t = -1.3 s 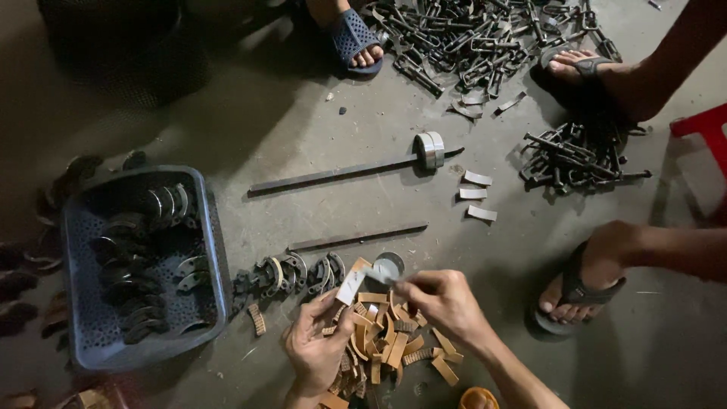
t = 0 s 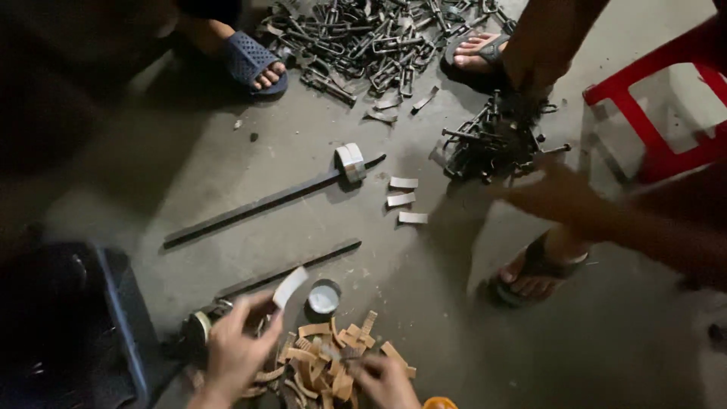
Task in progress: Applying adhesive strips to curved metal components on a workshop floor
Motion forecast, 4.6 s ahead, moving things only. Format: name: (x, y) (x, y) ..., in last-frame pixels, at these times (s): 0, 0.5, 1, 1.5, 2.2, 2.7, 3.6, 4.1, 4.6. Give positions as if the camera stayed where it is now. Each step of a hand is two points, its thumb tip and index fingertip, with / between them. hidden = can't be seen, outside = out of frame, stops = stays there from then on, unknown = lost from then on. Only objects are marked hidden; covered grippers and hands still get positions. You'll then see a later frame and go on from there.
curved tan lining strip: (290, 286) (432, 151) (409, 163) (386, 175) stops
curved tan lining strip: hidden hidden hidden hidden hidden hidden hidden (270, 348) (268, 329)
thin metal glue spatula: (340, 357) (339, 337) (338, 317) (337, 297) (341, 301) (336, 302) (325, 306) (318, 304) (297, 330)
left hand: (278, 314)/(266, 292) (414, 168)/(415, 159) (322, 235)/(323, 227) (327, 324)/(300, 281) (322, 329)/(298, 289) (280, 365)/(278, 352) (354, 402)/(340, 383) (267, 376)/(251, 356) (275, 360)/(247, 355)
right hand: (360, 371)/(356, 368) (521, 262)/(500, 261) unknown

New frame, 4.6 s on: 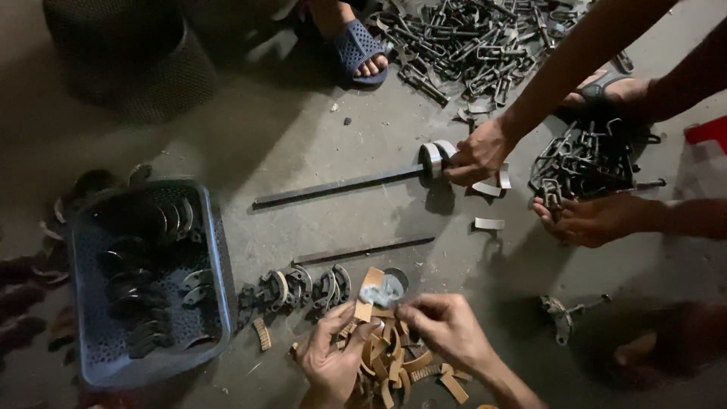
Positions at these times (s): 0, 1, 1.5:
curved tan lining strip: (368, 294) (366, 308) (379, 318)
thin metal glue spatula: (394, 301) (419, 266) (388, 269)
left hand: (371, 325)/(348, 313) (357, 324)/(345, 308) (372, 340)/(354, 302)
right hand: (401, 317)/(396, 324) (430, 290)/(425, 282) (394, 302)/(389, 291)

